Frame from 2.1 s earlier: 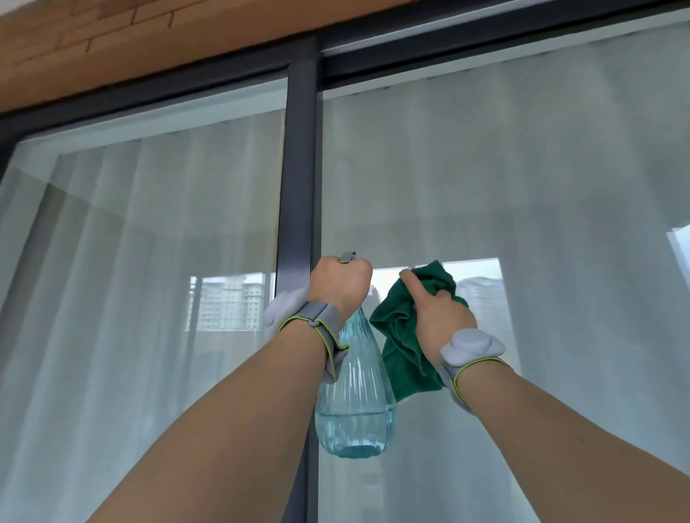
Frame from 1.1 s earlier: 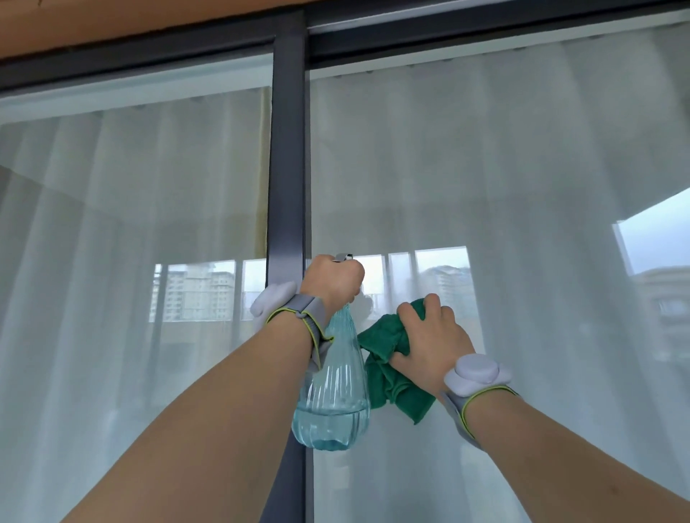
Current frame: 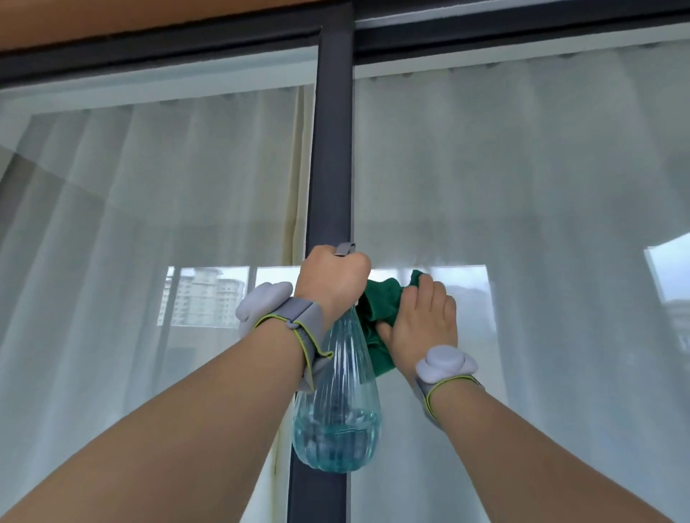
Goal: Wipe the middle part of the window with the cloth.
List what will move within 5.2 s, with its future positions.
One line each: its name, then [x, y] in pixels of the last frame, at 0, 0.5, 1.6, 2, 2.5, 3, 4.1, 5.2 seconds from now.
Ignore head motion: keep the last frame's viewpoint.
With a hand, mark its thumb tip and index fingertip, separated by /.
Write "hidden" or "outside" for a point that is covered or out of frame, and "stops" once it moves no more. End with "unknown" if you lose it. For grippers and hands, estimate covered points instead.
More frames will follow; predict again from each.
clear blue spray bottle: [339, 388] [358, 385] [535, 423] [534, 420] [472, 407] [479, 392] [477, 386] outside
green cloth: [384, 315] [395, 290] [558, 372] [518, 353] [495, 315] [491, 296] [507, 270] outside
left hand: [357, 274]/[349, 272] [373, 272]/[369, 273] [550, 297]/[548, 305] [539, 294]/[522, 300] [474, 293]/[474, 295] [484, 274]/[483, 282] [481, 265]/[479, 269] outside
right hand: [385, 329]/[409, 313] [401, 294]/[415, 267] [557, 372]/[578, 335] [518, 362]/[532, 327] [509, 313]/[527, 284] [494, 293]/[509, 268] [522, 270]/[544, 249] outside

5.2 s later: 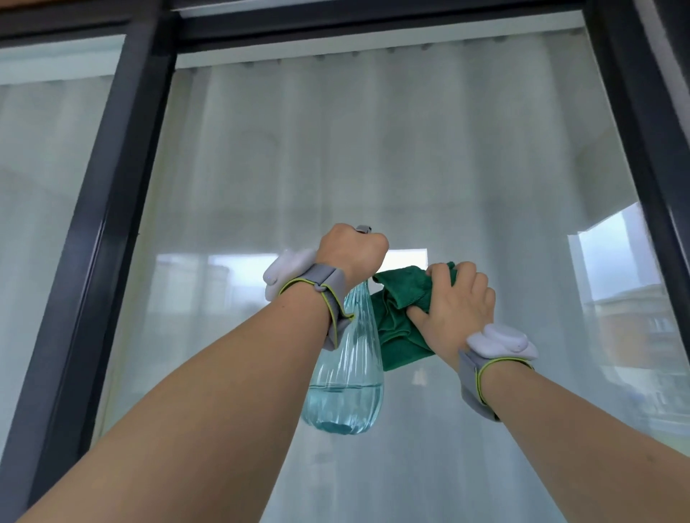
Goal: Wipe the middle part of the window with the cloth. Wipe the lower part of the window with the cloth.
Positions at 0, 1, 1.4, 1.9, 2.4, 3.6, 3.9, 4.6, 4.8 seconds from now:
clear blue spray bottle: [348, 356] [307, 346] [298, 339] [317, 320] [306, 308] [373, 349] [435, 345] [438, 333] [421, 325]
green cloth: [405, 313] [369, 251] [341, 278] [373, 251] [371, 273] [428, 286] [485, 318] [454, 285] [447, 246]
left hand: [375, 251]/[374, 251] [332, 238]/[327, 244] [316, 234]/[301, 243] [339, 218]/[332, 222] [329, 203]/[319, 207] [398, 243]/[392, 248] [473, 240]/[459, 249] [471, 228]/[464, 234] [460, 212]/[443, 222]
right hand: [413, 306]/[433, 279] [383, 248]/[404, 233] [354, 284]/[371, 268] [388, 252]/[409, 233] [387, 277]/[407, 249] [443, 283]/[461, 255] [496, 312]/[517, 286] [454, 293]/[478, 274] [461, 236]/[483, 221]

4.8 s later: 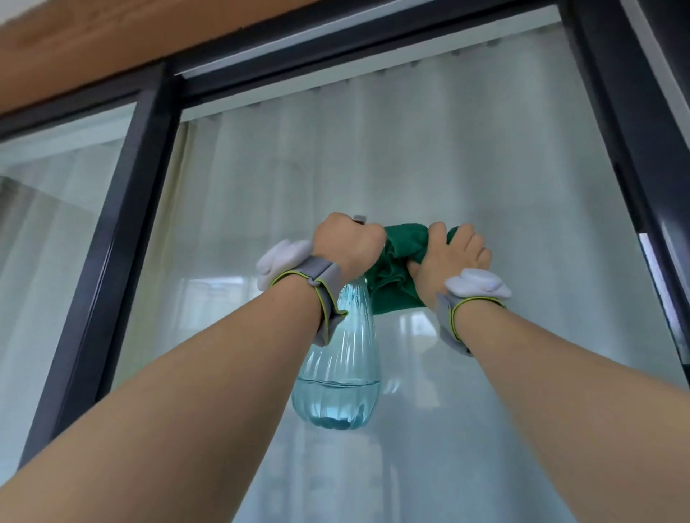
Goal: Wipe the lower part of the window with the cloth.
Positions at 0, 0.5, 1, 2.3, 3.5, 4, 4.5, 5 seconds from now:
clear blue spray bottle: [341, 352] [286, 379] [314, 366] [474, 405] [437, 385] [420, 383] [545, 398] [505, 383]
green cloth: [400, 266] [338, 314] [399, 272] [525, 355] [483, 318] [472, 331] [523, 412] [552, 297]
left hand: [373, 236]/[370, 246] [308, 272]/[308, 279] [330, 255]/[324, 261] [502, 280]/[504, 282] [469, 266]/[459, 271] [455, 262]/[447, 267] [582, 269]/[591, 281] [540, 253]/[531, 260]
right hand: [413, 256]/[437, 240] [354, 323]/[368, 298] [427, 269]/[438, 235] [528, 357]/[542, 317] [498, 316]/[519, 292] [476, 334]/[499, 300] [513, 366]/[498, 361] [560, 310]/[582, 274]

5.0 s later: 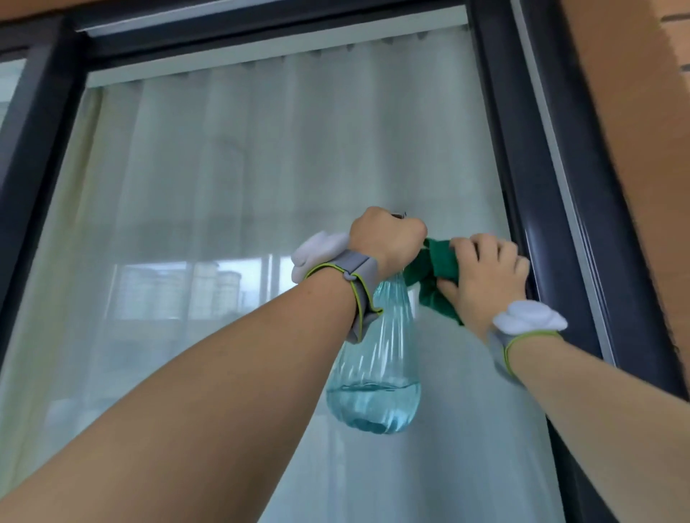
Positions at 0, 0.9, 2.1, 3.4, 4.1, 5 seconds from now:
clear blue spray bottle: [379, 350] [325, 376] outside outside outside outside
green cloth: [438, 276] [410, 274] [33, 351] outside outside outside
left hand: [411, 235]/[409, 241] [352, 263]/[344, 271] outside outside outside outside
right hand: [444, 287]/[462, 255] [414, 270]/[437, 248] [38, 347]/[63, 323] outside outside/[8, 396] outside/[15, 476]

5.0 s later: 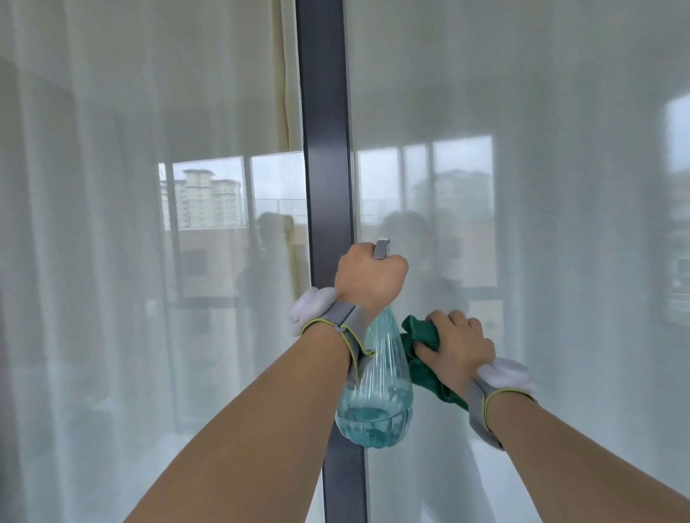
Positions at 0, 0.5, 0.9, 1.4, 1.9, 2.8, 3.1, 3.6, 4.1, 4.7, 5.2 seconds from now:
clear blue spray bottle: [377, 370] [418, 368] [482, 351] [464, 308] [461, 310] [513, 298] [526, 301] [501, 325] [525, 349] [609, 355] [561, 315]
green cloth: [424, 358] [453, 331] [505, 330] [469, 242] [471, 246] [504, 206] [503, 207] [495, 214] [541, 248] [608, 311] [552, 265]
left hand: [392, 266]/[382, 268] [434, 272]/[429, 269] [500, 253]/[493, 256] [475, 208]/[471, 210] [466, 215]/[466, 214] [539, 199]/[522, 199] [539, 200]/[530, 202] [507, 228]/[494, 231] [520, 240]/[515, 241] [614, 249]/[611, 252] [563, 213]/[568, 212]
right hand: [413, 340]/[426, 326] [449, 329]/[450, 300] [500, 327]/[494, 298] [471, 242]/[478, 212] [477, 242]/[482, 216] [505, 212]/[515, 181] [512, 212]/[520, 182] [509, 218]/[517, 187] [552, 251]/[551, 218] [612, 319]/[610, 280] [562, 264]/[560, 231]

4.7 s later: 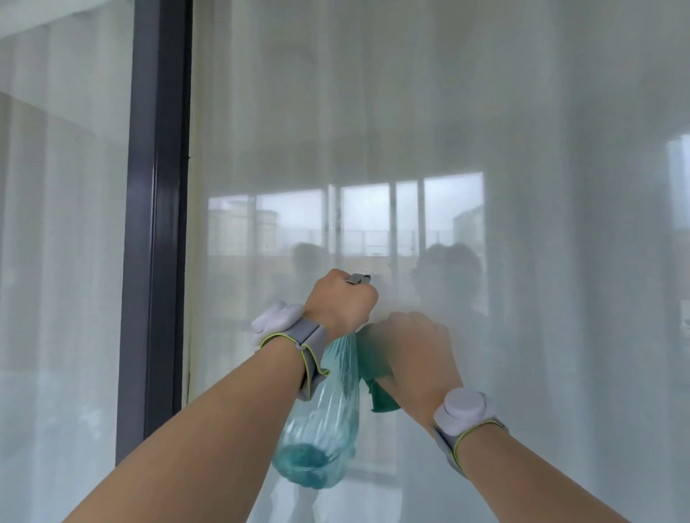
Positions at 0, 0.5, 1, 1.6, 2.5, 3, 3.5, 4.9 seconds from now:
clear blue spray bottle: [326, 408] [281, 362] [266, 367] [284, 358] [354, 375] [420, 411] [413, 336] [435, 382]
green cloth: [375, 362] [333, 312] [325, 318] [337, 300] [420, 317] [476, 372] [437, 260] [479, 286]
left hand: [362, 300]/[359, 303] [313, 263]/[306, 262] [296, 266]/[286, 267] [305, 257]/[294, 257] [372, 267]/[358, 261] [465, 295]/[456, 299] [430, 223]/[417, 222] [461, 264]/[440, 259]
right hand: [384, 371]/[378, 331] [348, 311]/[342, 279] [344, 320]/[342, 291] [358, 296]/[353, 265] [434, 317]/[430, 281] [485, 378]/[471, 336] [450, 265]/[453, 239] [491, 286]/[502, 255]

